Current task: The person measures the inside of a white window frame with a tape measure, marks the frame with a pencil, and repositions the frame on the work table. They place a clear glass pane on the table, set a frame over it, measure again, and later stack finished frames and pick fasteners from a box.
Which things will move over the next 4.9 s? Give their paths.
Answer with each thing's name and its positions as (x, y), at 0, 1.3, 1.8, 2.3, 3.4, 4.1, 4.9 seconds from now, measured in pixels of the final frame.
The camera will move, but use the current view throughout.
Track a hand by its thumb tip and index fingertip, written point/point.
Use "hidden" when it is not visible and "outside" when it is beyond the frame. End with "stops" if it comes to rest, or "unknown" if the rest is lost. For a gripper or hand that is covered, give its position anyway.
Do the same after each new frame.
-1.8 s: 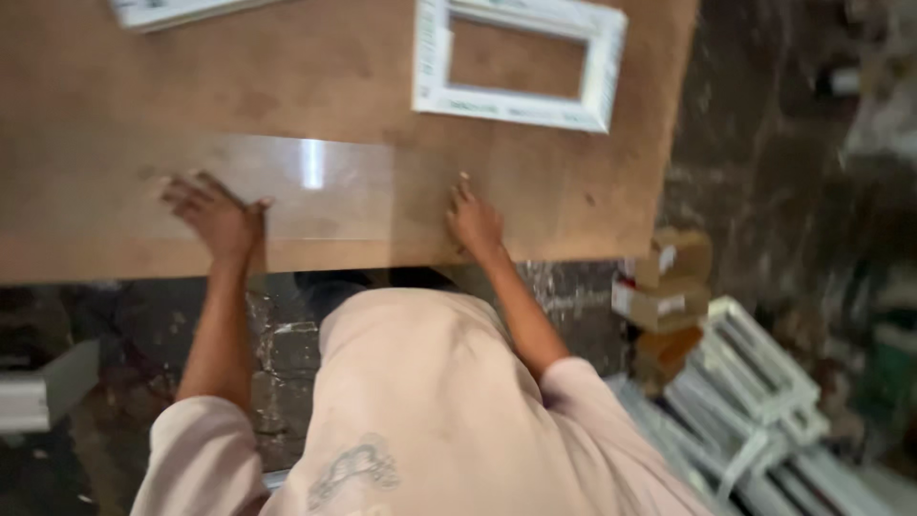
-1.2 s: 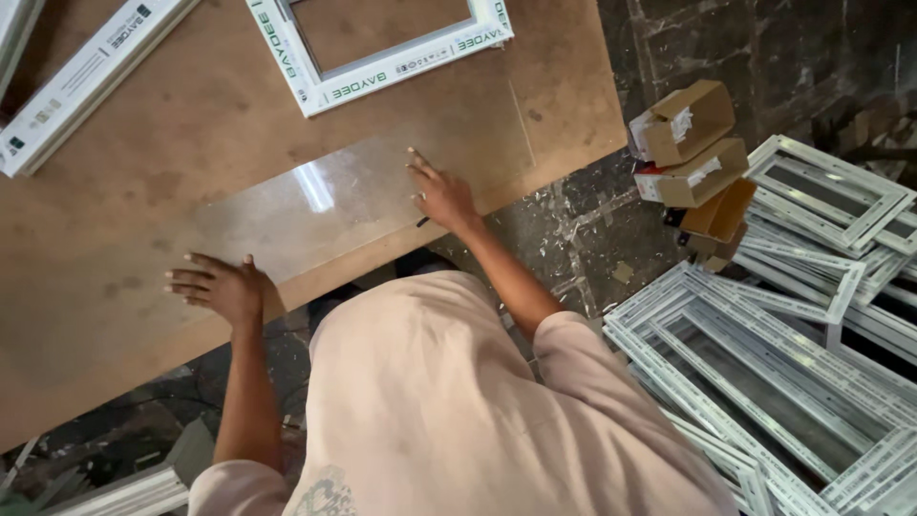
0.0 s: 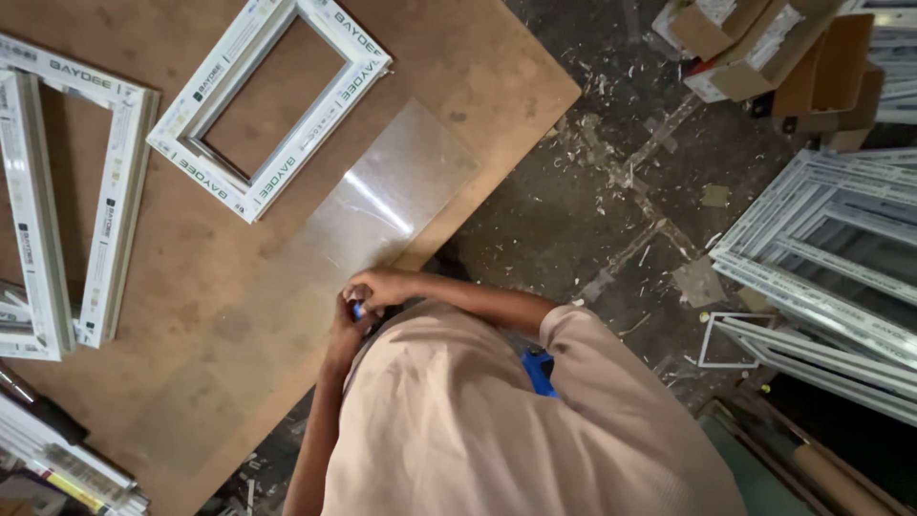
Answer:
blue and white tape measure: (357, 310) (294, 397) (239, 443) (241, 479) hidden hidden outside
left hand: (380, 309)/(359, 283) (290, 375)/(294, 371) (222, 423)/(230, 415) (212, 474)/(222, 461) outside (31, 515)/(53, 494) outside
right hand: (353, 312)/(337, 297) (244, 348)/(241, 337) (178, 358)/(166, 341) (134, 371)/(147, 362) outside outside outside

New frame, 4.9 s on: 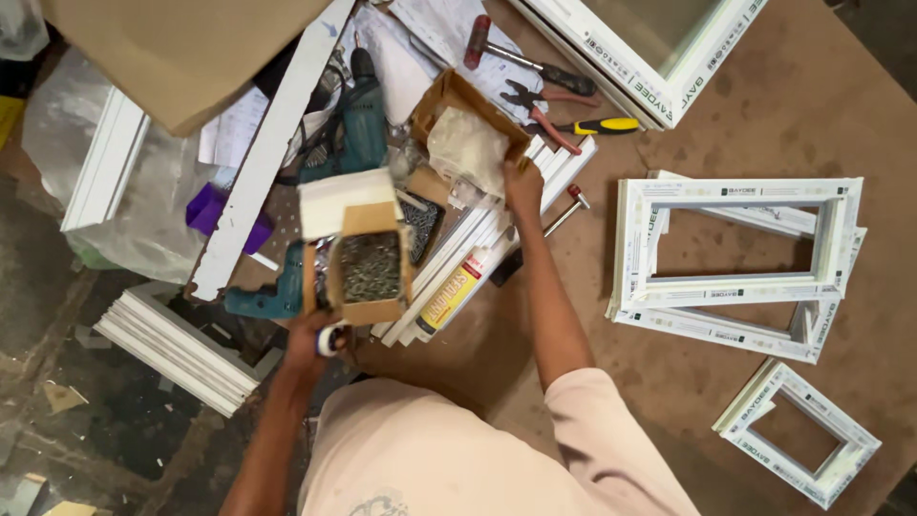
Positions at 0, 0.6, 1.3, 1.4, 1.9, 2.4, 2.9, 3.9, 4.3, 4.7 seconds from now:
blue and white tape measure: (334, 340) (321, 306) (346, 302) (348, 299) (347, 297) (346, 297) (387, 315) (443, 284) (460, 270) hidden
cardboard screw box with white flap: (358, 258) (321, 229) (330, 225) (334, 224) (333, 224) (337, 220) (372, 231) (399, 219) (407, 198) (407, 198)
brown cardboard box with plastic bag: (467, 136) (456, 58) hidden hidden hidden hidden hidden hidden hidden hidden
small cardboard box of screws: (418, 215) (418, 215) (437, 217) (456, 209) (500, 163) (494, 119) (493, 118) (505, 115) (498, 143) (498, 143)
yellow and white sealant tube: (450, 297) (450, 297) (450, 297) (450, 297) (450, 297) (450, 297) (450, 297) (450, 297) (452, 305) (509, 284)
bunch of white plastic strips: (480, 241) (480, 241) (480, 241) (480, 241) (480, 241) (480, 241) (480, 241) (480, 241) (507, 227) (494, 229)
crumpled clear plastic bag: hidden (419, 169) (419, 169) (419, 169) (419, 169) (419, 169) (419, 169) (456, 117) (450, 120) hidden
left hand: (339, 303)/(346, 303) (322, 265)/(330, 267) (341, 261)/(351, 262) (342, 260)/(352, 261) (347, 252)/(356, 249) (352, 251)/(362, 250) (395, 275)/(400, 273) (451, 231)/(456, 241) (498, 220)/(493, 233) (442, 336)/(410, 299)
right hand: (503, 139)/(512, 149) (499, 70)/(505, 73) (460, 208)/(458, 223) (477, 205)/(474, 214) (510, 165)/(507, 175) (514, 94)/(518, 112) (437, 196)/(461, 157) (492, 117)/(509, 91) (443, 294)/(484, 278) (486, 278)/(527, 269)

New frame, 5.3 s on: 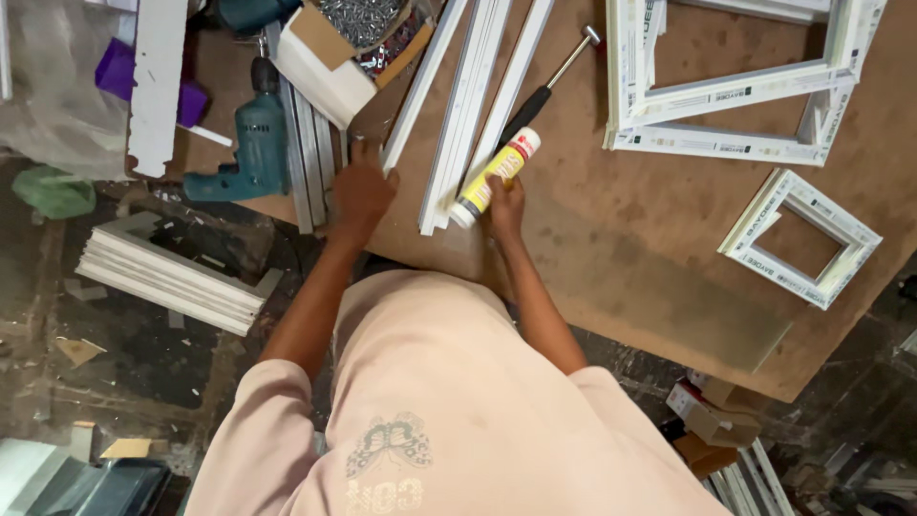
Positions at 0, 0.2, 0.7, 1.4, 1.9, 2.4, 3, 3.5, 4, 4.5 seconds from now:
blue and white tape measure: hidden hidden hidden (508, 399) (595, 330) (617, 279) hidden hidden hidden hidden
yellow and white sealant tube: (496, 176) (475, 171) (462, 119) hidden hidden hidden hidden hidden hidden hidden
bunch of white plastic strips: (470, 100) (460, 82) (457, 87) (435, 198) stops
small paintbrush: (344, 151) (344, 151) (467, 294) (571, 414) (632, 339) (672, 248) (681, 260) stops
left hand: (404, 163)/(384, 137) (441, 189)/(430, 147) (425, 175)/(420, 187) (548, 396)/(542, 395) (627, 310)/(624, 315) (633, 262)/(628, 248) (688, 424)/(688, 415) (698, 428)/(692, 417) (718, 412)/(717, 385) (737, 403)/(731, 393)
right hand: (484, 155)/(486, 152) (461, 148)/(462, 143) (456, 117)/(475, 85) (597, 380)/(587, 364) (620, 397)/(615, 377) (696, 418)/(692, 411) (757, 394)/(761, 392) (753, 395)/(756, 394) (750, 397)/(749, 390) (742, 394)/(746, 391)

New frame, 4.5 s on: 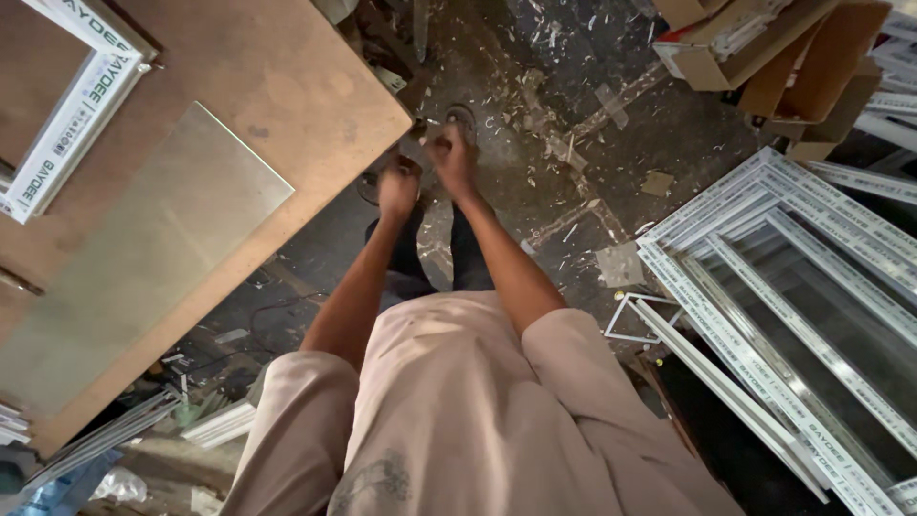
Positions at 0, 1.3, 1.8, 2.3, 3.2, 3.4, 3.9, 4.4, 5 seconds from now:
slim metal glass cutter: hidden (429, 193) (383, 247) (380, 247) stops
left hand: (425, 145)/(416, 138) (444, 188)/(429, 190) (394, 249)/(386, 245) (391, 255)/(386, 251) (388, 255)/(381, 259) stops
right hand: (413, 128)/(430, 105) (423, 188)/(423, 186) (413, 122)/(414, 114) (411, 122)/(420, 120) (413, 131)/(403, 125) (416, 145)/(409, 124) (417, 139)/(416, 134) (395, 144)/(395, 142) (394, 140)/(391, 140)

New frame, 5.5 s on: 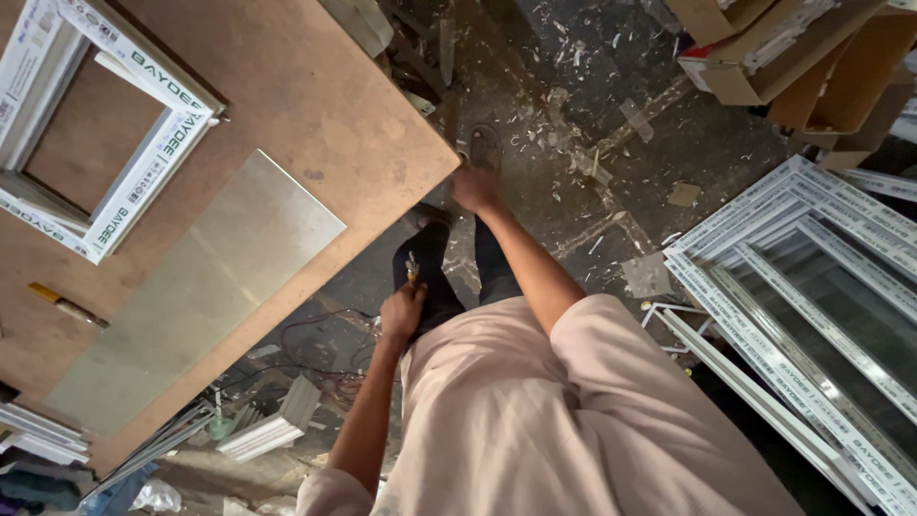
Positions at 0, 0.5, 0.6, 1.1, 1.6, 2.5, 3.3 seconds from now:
slim metal glass cutter: (413, 271) (413, 272) (413, 272) (414, 274) (413, 274) (446, 227) (485, 171)
left hand: (428, 277)/(421, 282) (429, 278)/(421, 283) (429, 279)/(421, 283) (430, 280)/(421, 286) (428, 281)/(421, 282) (462, 235)/(453, 238) (484, 182)/(466, 170)
right hand: (442, 174)/(447, 164) (455, 165)/(450, 153) (458, 173)/(455, 170) (461, 174)/(463, 177) (454, 165)/(461, 168) (479, 162)/(473, 165) (498, 137)/(493, 152)

